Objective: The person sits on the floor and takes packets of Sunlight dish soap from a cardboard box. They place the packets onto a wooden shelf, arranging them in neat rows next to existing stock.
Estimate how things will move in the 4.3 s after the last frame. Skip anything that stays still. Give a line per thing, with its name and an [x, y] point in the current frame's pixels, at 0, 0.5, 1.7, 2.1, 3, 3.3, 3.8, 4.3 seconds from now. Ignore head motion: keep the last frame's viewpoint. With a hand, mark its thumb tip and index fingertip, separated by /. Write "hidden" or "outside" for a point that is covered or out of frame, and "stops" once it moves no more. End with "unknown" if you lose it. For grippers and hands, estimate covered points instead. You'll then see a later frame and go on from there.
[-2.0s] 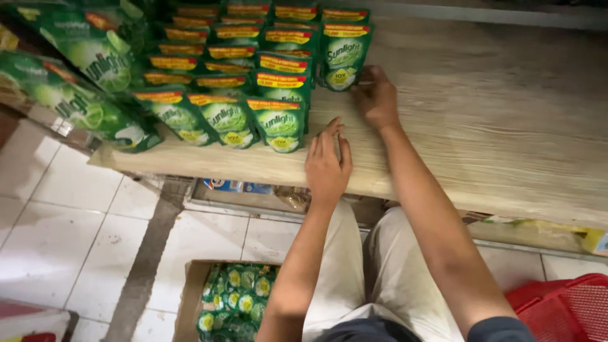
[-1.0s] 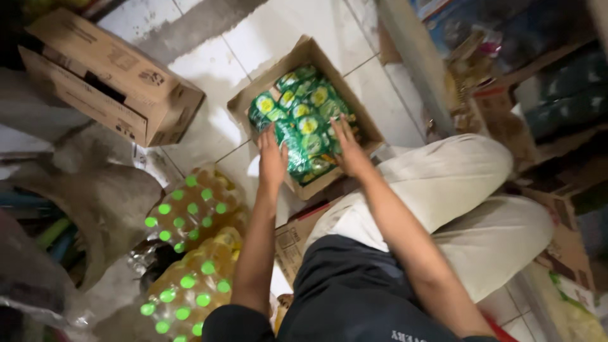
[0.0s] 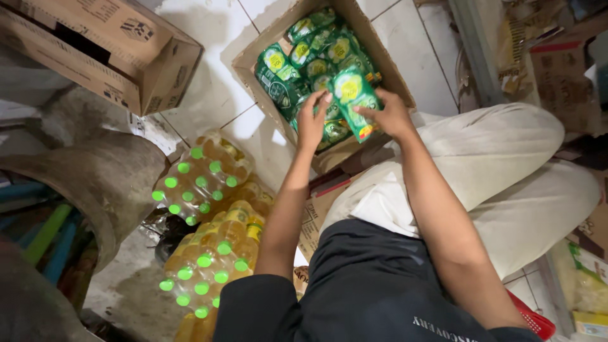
small green Sunlight dish soap packet: hidden hidden hidden hidden hidden [324, 137] [339, 133] [517, 167]
small green Sunlight dish soap packet: hidden hidden hidden hidden [286, 77] [294, 82] [309, 92] outside
small green Sunlight dish soap packet: hidden hidden hidden hidden hidden hidden [334, 104] [591, 57]
small green Sunlight dish soap packet: hidden hidden [377, 94] [377, 95] [377, 101] [377, 102] [391, 97] [604, 161]
left hand: [330, 97]/[325, 90] [304, 124]/[307, 101] [339, 116]/[339, 101] [301, 116]/[314, 94] [313, 113]/[320, 95] [316, 110]/[317, 107] [317, 121]/[317, 113] [462, 106]/[480, 99]
right hand: [357, 112]/[366, 99] [370, 104]/[374, 91] [387, 96]/[393, 95] [387, 96]/[395, 97] [387, 103]/[393, 103] [386, 106]/[393, 108] [401, 102]/[405, 103] outside

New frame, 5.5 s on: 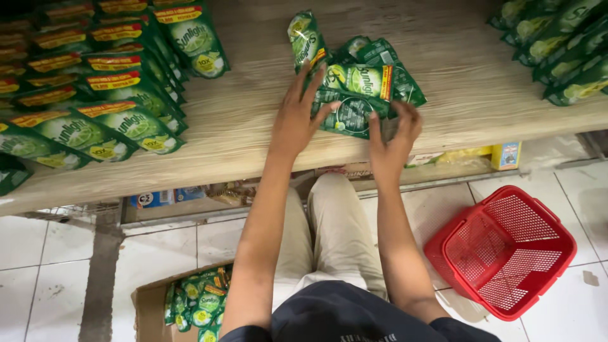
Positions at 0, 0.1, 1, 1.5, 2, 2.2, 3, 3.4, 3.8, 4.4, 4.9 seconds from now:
small green Sunlight dish soap packet: [350, 114] [352, 116] [392, 169] [386, 157] [293, 112] [282, 111] [183, 56] [183, 51] [181, 52] [170, 48] [170, 48]
left hand: [338, 105]/[321, 65] [348, 122]/[329, 69] [373, 147]/[378, 140] [367, 115]/[371, 109] [294, 64]/[293, 51] [265, 94]/[253, 69] [220, 123]/[219, 111] [220, 121]/[219, 112] stops
right hand: [375, 113]/[396, 100] [372, 119]/[389, 109] [404, 138]/[419, 110] [382, 134]/[388, 121] [310, 89]/[320, 87] [300, 118]/[313, 110] [211, 86]/[223, 72] [214, 85]/[224, 73] [219, 88]/[226, 63] [316, 84]/[332, 58] [325, 92]/[332, 72]

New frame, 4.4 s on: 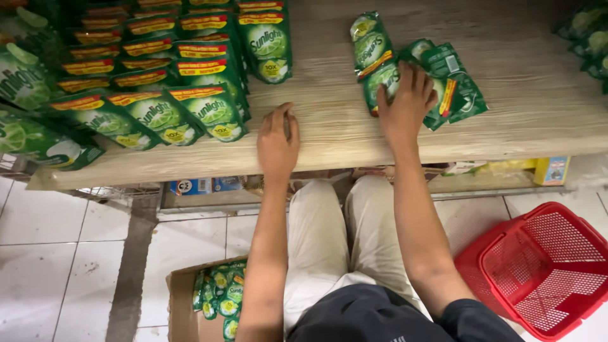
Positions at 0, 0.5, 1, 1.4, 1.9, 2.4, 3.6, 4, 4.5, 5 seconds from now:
small green Sunlight dish soap packet: [382, 88] [386, 89] [379, 103] [354, 167] [364, 157] [376, 135] [269, 76] [252, 66] stops
small green Sunlight dish soap packet: [371, 43] [371, 43] [371, 43] [371, 43] [371, 43] [371, 43] [371, 43] [371, 43] [371, 43] [325, 120]
left hand: [291, 115]/[288, 105] [291, 116]/[290, 104] [292, 118]/[290, 107] [334, 137]/[342, 132] [338, 138]/[333, 119] [346, 156]/[338, 130] [291, 144]/[288, 133] [292, 144]/[288, 133] [290, 144]/[289, 135] [293, 153]/[292, 144]
right hand: [382, 86]/[403, 60] [390, 94]/[401, 75] [389, 102]/[396, 96] [374, 170]/[379, 159] [399, 160]/[392, 157] [376, 104]/[382, 99] [286, 97]/[298, 85] [275, 87]/[285, 77] [314, 85]/[326, 62] [342, 136]/[339, 114]

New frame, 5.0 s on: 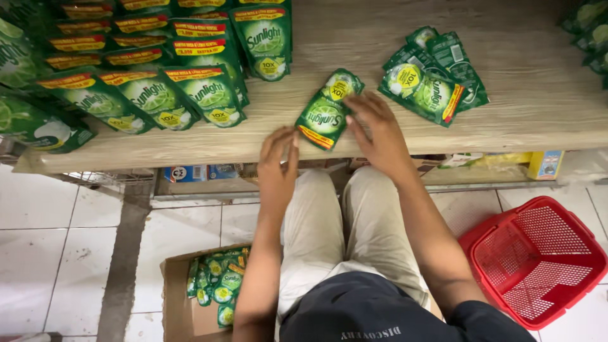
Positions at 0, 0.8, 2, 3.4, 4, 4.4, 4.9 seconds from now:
small green Sunlight dish soap packet: [329, 109] [343, 101] [265, 58] [262, 44] stops
small green Sunlight dish soap packet: [422, 91] [422, 91] [422, 91] [360, 109] [349, 131] [339, 132] [359, 123]
left hand: [295, 142]/[294, 133] [319, 84]/[324, 67] [284, 137]/[282, 128] [322, 140]/[319, 117] [329, 147]/[327, 134] [312, 150]/[305, 141] [342, 155]/[338, 135]
right hand: [346, 126]/[343, 103] [351, 111]/[357, 90] [275, 90]/[284, 75] [343, 155]/[353, 119] [351, 114]/[346, 97] [350, 113]/[347, 98] [360, 163]/[377, 138]

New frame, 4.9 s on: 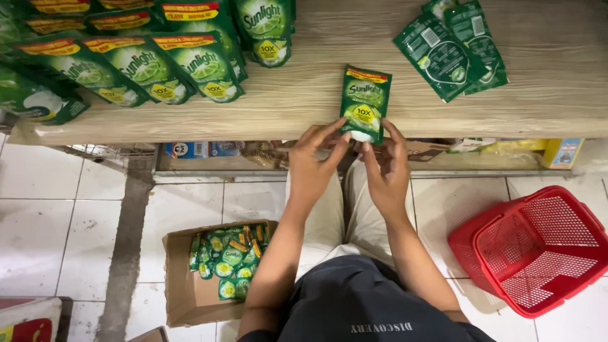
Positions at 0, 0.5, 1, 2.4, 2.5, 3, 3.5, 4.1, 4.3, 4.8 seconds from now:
small green Sunlight dish soap packet: [365, 105] [375, 104] [365, 127] [240, 46] [242, 34] [265, 27] stops
small green Sunlight dish soap packet: [436, 57] [436, 57] [436, 57] [436, 57] [436, 57] [436, 57] [426, 59] [396, 73] [387, 85] [397, 136]
left hand: [345, 138]/[342, 117] [354, 141]/[352, 121] [349, 141]/[343, 113] [290, 124]/[286, 106] [289, 124]/[286, 106] [288, 123]/[284, 104] [288, 121]/[286, 103] [288, 122]/[285, 104] [286, 121]/[283, 102] [381, 133]/[384, 118]
right hand: [365, 147]/[384, 121] [380, 145]/[402, 127] [374, 156]/[376, 128] [272, 79]/[287, 49] [271, 74]/[291, 52] [273, 81]/[291, 51] [367, 92]/[379, 58] [383, 129]/[400, 101] [388, 132]/[388, 115] [393, 144]/[411, 132]

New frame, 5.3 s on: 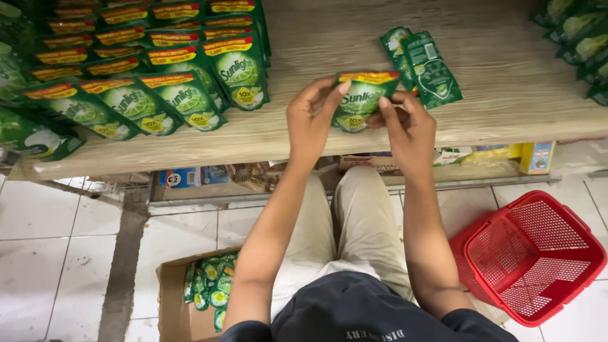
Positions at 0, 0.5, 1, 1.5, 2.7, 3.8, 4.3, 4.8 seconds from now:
small green Sunlight dish soap packet: [363, 101] [312, 100] [244, 91] [236, 90] stops
small green Sunlight dish soap packet: [433, 70] [433, 70] [433, 70] [433, 70] [352, 137] [320, 82] [328, 77] [342, 91]
left hand: [346, 91]/[343, 82] [271, 135]/[261, 117] [253, 149]/[243, 135] [251, 150]/[243, 134] [347, 117]/[344, 109] [311, 91]/[311, 103] [318, 87]/[321, 93] [323, 97]/[320, 96]
right hand: [381, 104]/[381, 99] [315, 125]/[326, 113] [257, 122]/[271, 108] [273, 124]/[288, 92] [374, 107]/[378, 85] [345, 131]/[355, 112] [360, 127]/[364, 120] [350, 120]/[369, 92]

